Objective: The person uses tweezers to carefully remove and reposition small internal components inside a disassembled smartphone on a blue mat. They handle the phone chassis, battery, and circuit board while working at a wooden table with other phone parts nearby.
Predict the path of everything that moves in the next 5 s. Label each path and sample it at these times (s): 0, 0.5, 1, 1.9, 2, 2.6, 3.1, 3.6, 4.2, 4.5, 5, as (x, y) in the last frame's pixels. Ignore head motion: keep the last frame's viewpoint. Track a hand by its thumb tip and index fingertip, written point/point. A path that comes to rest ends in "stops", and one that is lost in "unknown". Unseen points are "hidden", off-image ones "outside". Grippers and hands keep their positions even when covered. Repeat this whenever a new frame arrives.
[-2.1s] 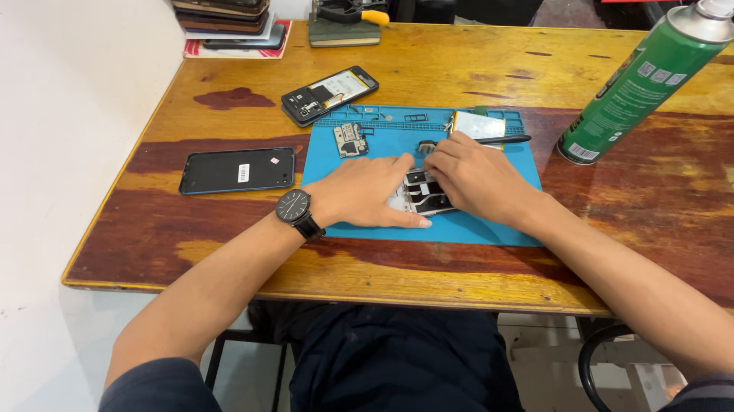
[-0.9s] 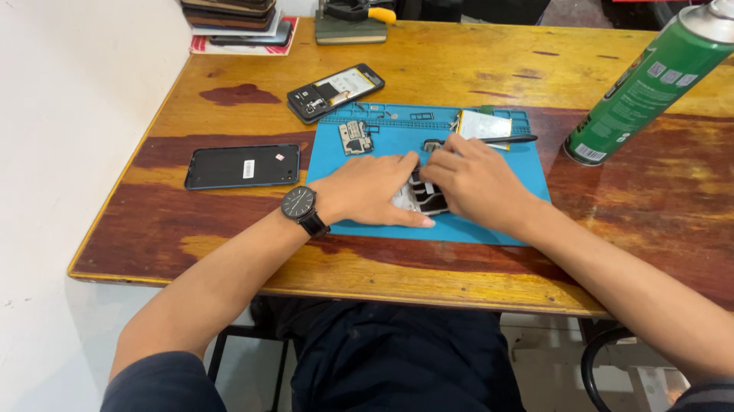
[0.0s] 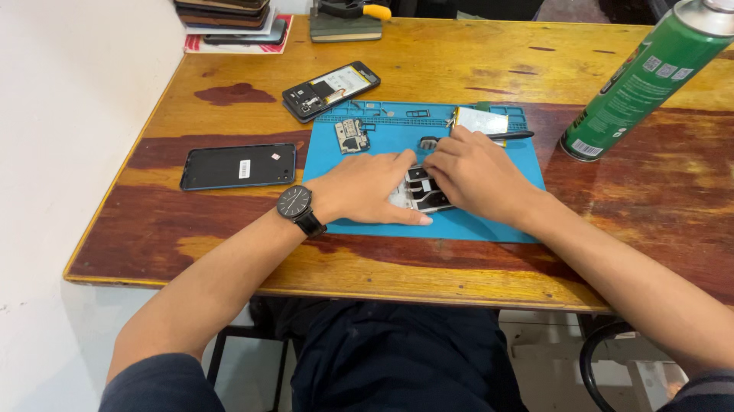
left hand: (425, 225)/(400, 174) (418, 225)/(411, 172) (423, 221)/(420, 173) (424, 217)/(416, 170) (424, 217)/(417, 168) (424, 219)/(407, 168) (424, 225)/(409, 169) (423, 224)/(406, 168) (424, 225)/(407, 167) (424, 224)/(407, 169) (423, 226)/(399, 169)
right hand: (433, 176)/(430, 168) (455, 163)/(447, 156) (444, 177)/(436, 172) (453, 182)/(438, 174) (456, 183)/(438, 173) (442, 186)/(438, 180) (444, 185)/(443, 179) (440, 189)/(441, 182) (441, 184)/(427, 175) (446, 184)/(422, 174) (425, 171)/(424, 165)

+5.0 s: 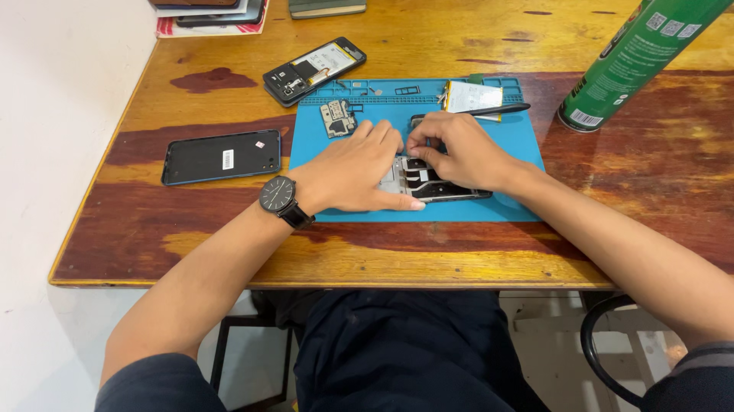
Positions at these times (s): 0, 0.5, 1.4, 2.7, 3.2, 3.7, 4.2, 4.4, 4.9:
left hand: (415, 211)/(389, 153) (415, 210)/(385, 156) (413, 210)/(394, 151) (414, 210)/(396, 148) (414, 211)/(393, 154) (413, 209)/(393, 151) (413, 212)/(396, 148) (413, 210)/(393, 152) (416, 210)/(421, 165)
right hand: (415, 154)/(414, 148) (423, 158)/(414, 154) (437, 167)/(413, 160) (439, 170)/(422, 163) (440, 168)/(420, 160) (434, 170)/(420, 163) (435, 170)/(418, 165) (440, 163)/(425, 160) (466, 112)/(460, 104)

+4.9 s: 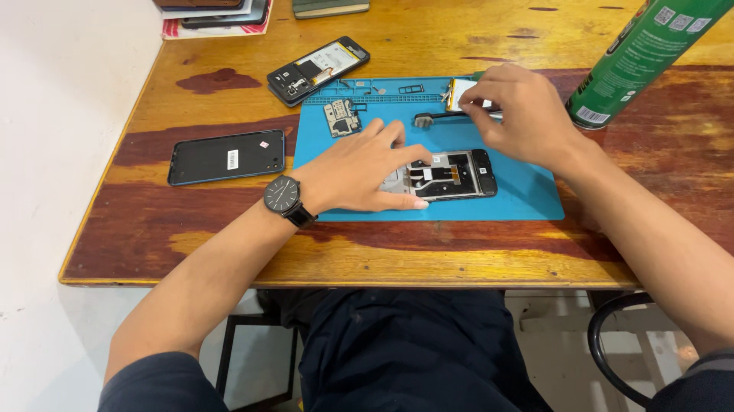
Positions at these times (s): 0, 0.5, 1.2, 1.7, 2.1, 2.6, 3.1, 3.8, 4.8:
left hand: (419, 210)/(424, 164) (420, 208)/(423, 165) (417, 209)/(427, 165) (408, 211)/(422, 167) (407, 213)/(422, 168) (409, 214)/(414, 171) (413, 214)/(414, 172) (413, 212)/(419, 169) (390, 99)/(397, 127)
right hand: (470, 110)/(465, 102) (455, 125)/(452, 117) (452, 130)/(449, 123) (447, 141)/(440, 135) (440, 146)/(434, 140) (441, 148)/(433, 140) (442, 147)/(435, 141) (443, 147)/(436, 141) (441, 152)/(426, 146)

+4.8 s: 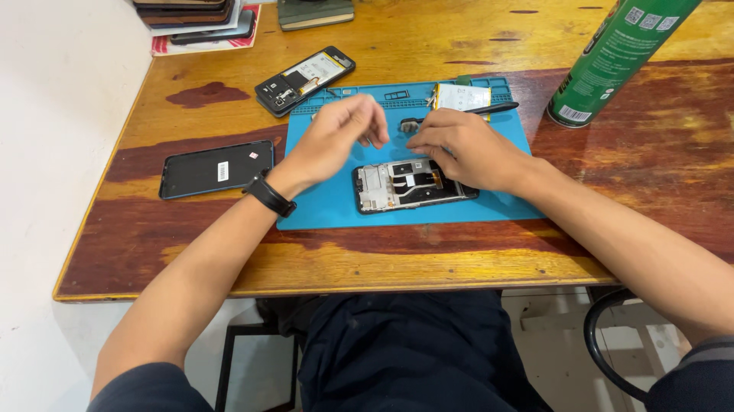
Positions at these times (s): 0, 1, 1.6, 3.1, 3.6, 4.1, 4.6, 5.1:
left hand: (372, 103)/(380, 130) (389, 160)/(390, 148) (389, 205)/(388, 159) (391, 154)/(392, 151) (396, 207)/(395, 159) (392, 227)/(394, 163) stops
right hand: (426, 154)/(411, 148) (413, 159)/(412, 155) (417, 166)/(407, 157) (422, 151)/(407, 140) (423, 160)/(415, 153) (425, 175)/(414, 168) stops

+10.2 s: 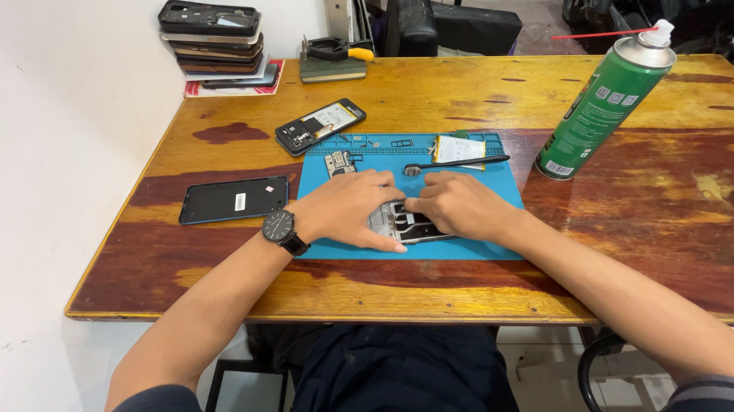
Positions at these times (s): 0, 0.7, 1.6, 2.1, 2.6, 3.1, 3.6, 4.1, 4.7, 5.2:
right hand: (429, 214)/(407, 203) (422, 216)/(403, 207) (422, 215)/(403, 203) (420, 215)/(402, 204) (421, 214)/(402, 204) (422, 214)/(401, 203) (418, 216)/(402, 206) (422, 215)/(403, 206) (463, 171)/(433, 154) (440, 186)/(434, 179)

